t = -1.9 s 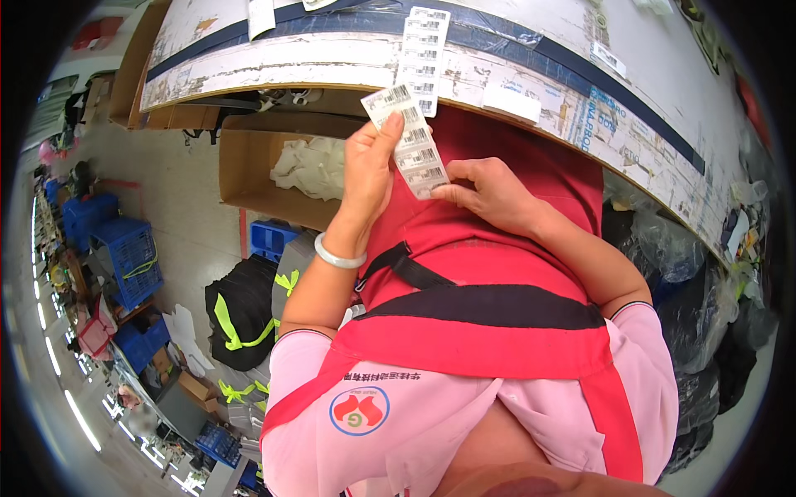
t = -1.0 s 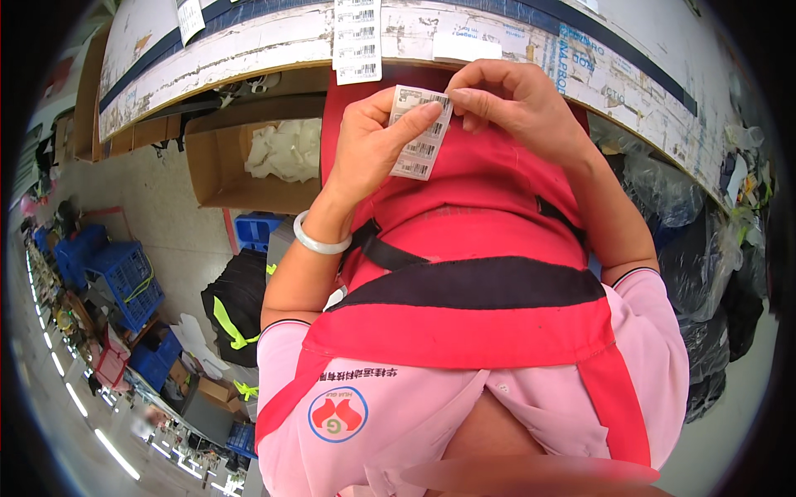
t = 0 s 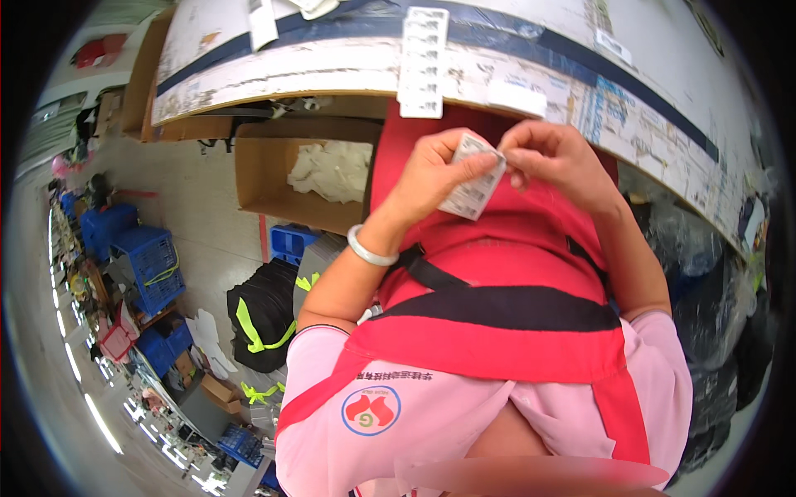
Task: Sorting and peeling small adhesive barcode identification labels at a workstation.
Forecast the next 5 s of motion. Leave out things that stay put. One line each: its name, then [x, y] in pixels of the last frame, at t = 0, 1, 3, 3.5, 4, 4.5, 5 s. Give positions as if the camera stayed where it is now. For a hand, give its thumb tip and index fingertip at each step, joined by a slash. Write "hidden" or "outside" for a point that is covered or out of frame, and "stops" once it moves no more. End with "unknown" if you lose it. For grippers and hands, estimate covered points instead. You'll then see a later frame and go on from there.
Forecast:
first barcode label backing strip: [473, 178] [496, 172] hidden [480, 174] [483, 163] stops
small barcode label 1: [483, 149] [496, 131] [505, 94] hidden hidden hidden hidden
small barcode label 2: hidden [503, 153] hidden [490, 157] [490, 146] stops
small barcode label 3: hidden hidden hidden [481, 178] [483, 168] stops
left hand: [491, 158]/[489, 162] [493, 149]/[497, 146] unknown
right hand: [511, 155]/[502, 158] [520, 128]/[515, 130] [524, 88]/[527, 97] [617, 49]/[620, 56] [538, 111]/[533, 110] [511, 143]/[508, 145] [502, 141]/[500, 144]

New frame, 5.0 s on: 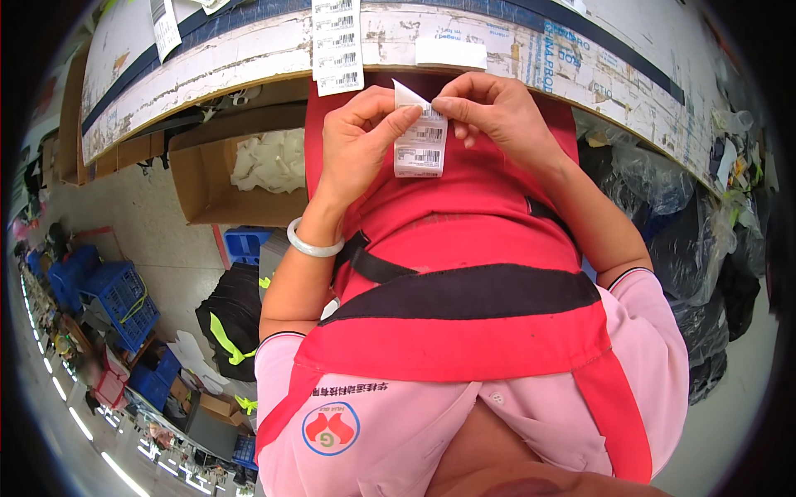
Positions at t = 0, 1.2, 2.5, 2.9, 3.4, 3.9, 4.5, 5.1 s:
first barcode label backing strip: [419, 134] [413, 137] [409, 141] [411, 131] [412, 138] [408, 127] stops
small barcode label 2: [425, 111] [442, 49] outside hidden hidden hidden hidden hidden
small barcode label 3: [420, 133] [414, 143] [409, 148] [412, 137] [405, 118] [448, 51] [442, 47] [440, 50]
small barcode label 4: hidden [415, 169] [413, 170] [416, 160] [414, 140] stops
left hand: [415, 114]/[418, 112] [394, 91]/[407, 108] [377, 92]/[396, 97] [378, 86]/[397, 87] [419, 134]/[416, 111] [403, 107]/[414, 110] [405, 102]/[415, 102] [410, 106]/[420, 105]
right hand: [441, 104]/[439, 107] [465, 39]/[468, 47] [577, 2]/[585, 4] [434, 137]/[438, 139] [432, 116]/[433, 120] [472, 58]/[468, 56] [466, 40]/[468, 46] [464, 41]/[467, 45]

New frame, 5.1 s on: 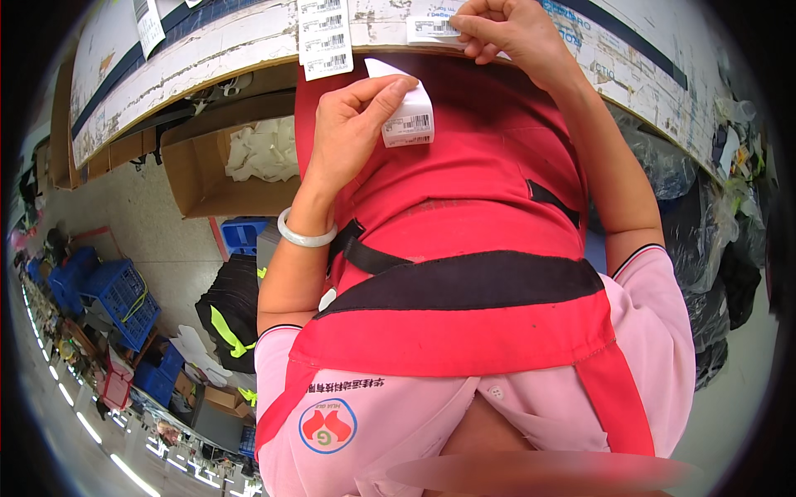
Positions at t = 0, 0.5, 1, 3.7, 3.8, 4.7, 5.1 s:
first barcode label backing strip: [405, 107] [409, 103] [399, 114] [415, 129] [416, 129] [411, 113] [407, 103]
small barcode label 4: [408, 122] [411, 114] [402, 123] [432, 26] [433, 26] hidden hidden
small barcode label 5: hidden hidden [410, 145] [419, 146] [419, 146] [425, 135] [420, 121]
small barcode label 6: hidden hidden hidden [421, 170] [422, 170] [434, 150] [430, 140]
left hand: [403, 86]/[413, 84] [399, 84]/[411, 73] [387, 92]/[401, 80] [404, 90]/[418, 101] [404, 90]/[418, 101] [402, 114]/[412, 94] [401, 103]/[416, 90]
right hand: [458, 18]/[462, 23] [474, 11]/[473, 17] outside [452, 19]/[457, 25] [452, 19]/[457, 26] outside [439, 123]/[442, 128]

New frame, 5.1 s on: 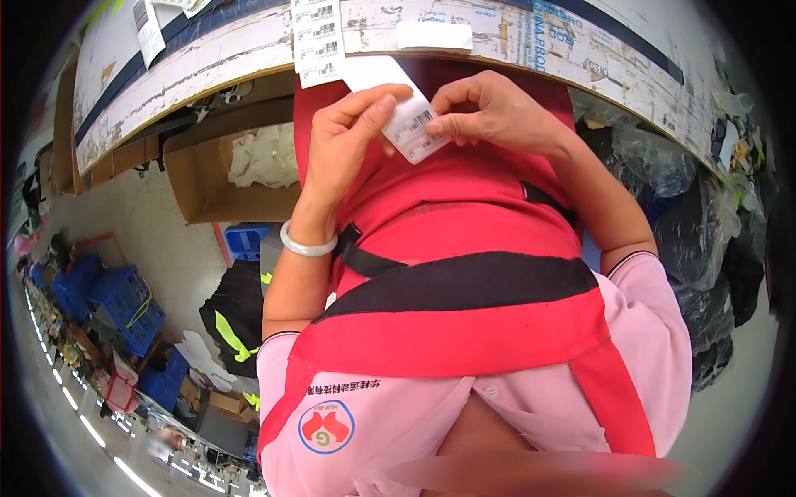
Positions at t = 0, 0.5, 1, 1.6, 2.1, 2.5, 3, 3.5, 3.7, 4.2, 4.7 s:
first barcode label backing strip: [400, 109] [394, 105] [391, 109] [396, 112] [399, 114] [396, 111] [398, 111] [388, 99] [386, 99] [399, 116] [399, 114]
small barcode label 5: [414, 127] [394, 113] [434, 34] [428, 33] [424, 35] [451, 18] hidden hidden hidden hidden hidden
small barcode label 6: [424, 145] [415, 131] [406, 151] [410, 155] [412, 156] [414, 155] [434, 145] [408, 113] [407, 118] [435, 35] [426, 32]
left hand: [395, 110]/[409, 97] [401, 117]/[408, 111] [383, 93]/[404, 103] [396, 101]/[412, 109] [397, 104]/[412, 112] [398, 107]/[411, 110] [407, 126]/[416, 112] [411, 122]/[418, 109] [413, 124]/[419, 121] [394, 105]/[420, 121] [400, 109]/[420, 121]
right hand: [432, 129]/[436, 133] [428, 100]/[426, 96] [457, 26]/[458, 31] [448, 24]/[450, 30] [448, 26]/[453, 32] [482, 8]/[480, 18] outside [433, 116]/[435, 121] [435, 103]/[434, 100] [464, 21]/[464, 29] [450, 22]/[454, 27]

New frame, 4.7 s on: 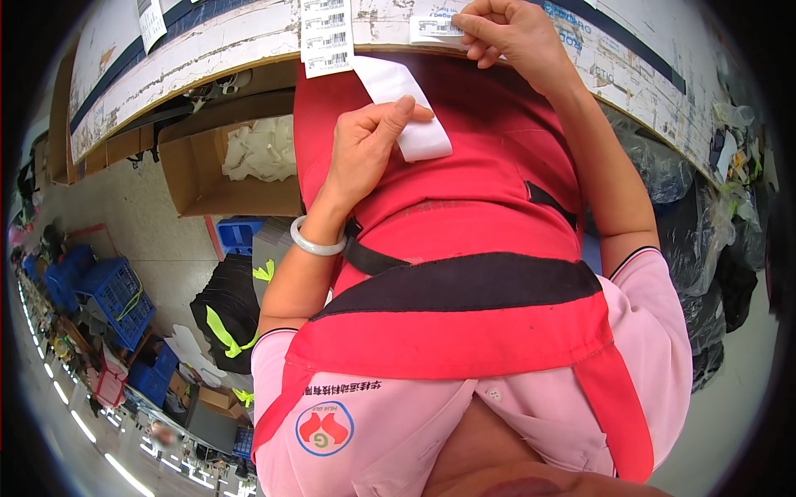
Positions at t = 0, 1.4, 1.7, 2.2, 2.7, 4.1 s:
first barcode label backing strip: [405, 108] [412, 128] [406, 130] [278, 121] hidden hidden
second barcode label backing strip: [327, 29] [327, 29] [327, 29] [327, 29] [327, 29] [352, 142]
small barcode label 6: [438, 26] outside outside outside stops
left hand: [408, 103]/[426, 117] [419, 133]/[432, 124] [408, 129]/[420, 119] [285, 130]/[295, 115] [277, 110]/[275, 105] [357, 87]/[371, 88]
right hand: [462, 18]/[465, 23] outside outside outside [343, 67]/[329, 39] [397, 80]/[394, 81]

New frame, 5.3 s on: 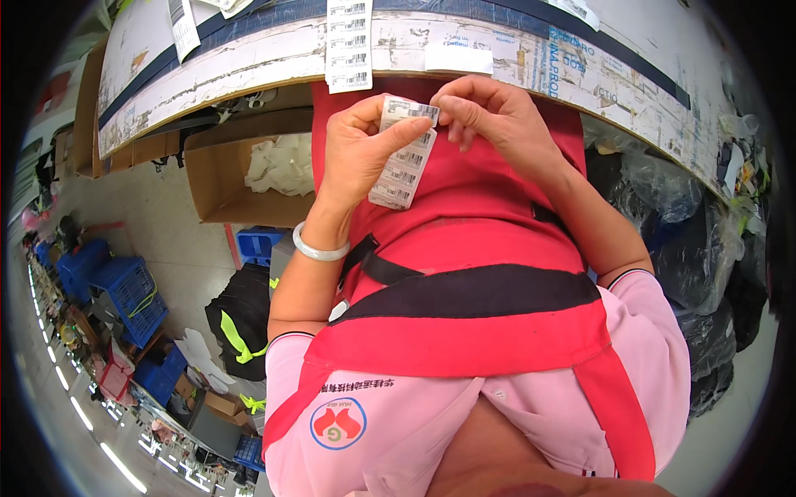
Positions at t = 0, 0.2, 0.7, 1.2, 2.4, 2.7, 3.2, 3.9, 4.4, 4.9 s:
second barcode label backing strip: [403, 152] [421, 141] [417, 141] [419, 142] [425, 145] [413, 148] [423, 141] [414, 145] stops
small barcode label 7: [412, 111] [432, 97] [453, 57] [452, 58] [453, 56] [523, 23] hidden hidden hidden hidden
small barcode label 8: hidden hidden [423, 103] [427, 104] [436, 109] [423, 113] [433, 105] [418, 122] [457, 52] [454, 56]
left hand: [424, 122]/[420, 117] [442, 112]/[443, 105] [408, 106]/[418, 103] [412, 108]/[422, 105] [422, 111]/[430, 110] [406, 115]/[414, 115] [416, 106]/[424, 106] [405, 92]/[416, 105] [400, 84]/[414, 99] [403, 85]/[417, 98]
right hand: [447, 103]/[438, 109] [460, 95]/[452, 99] [475, 52]/[475, 57] [470, 50]/[474, 56] [474, 47]/[477, 57] [544, 22]/[543, 30] [586, 13]/[599, 16] [441, 128]/[444, 122] [479, 46]/[479, 53] [472, 48]/[476, 54]

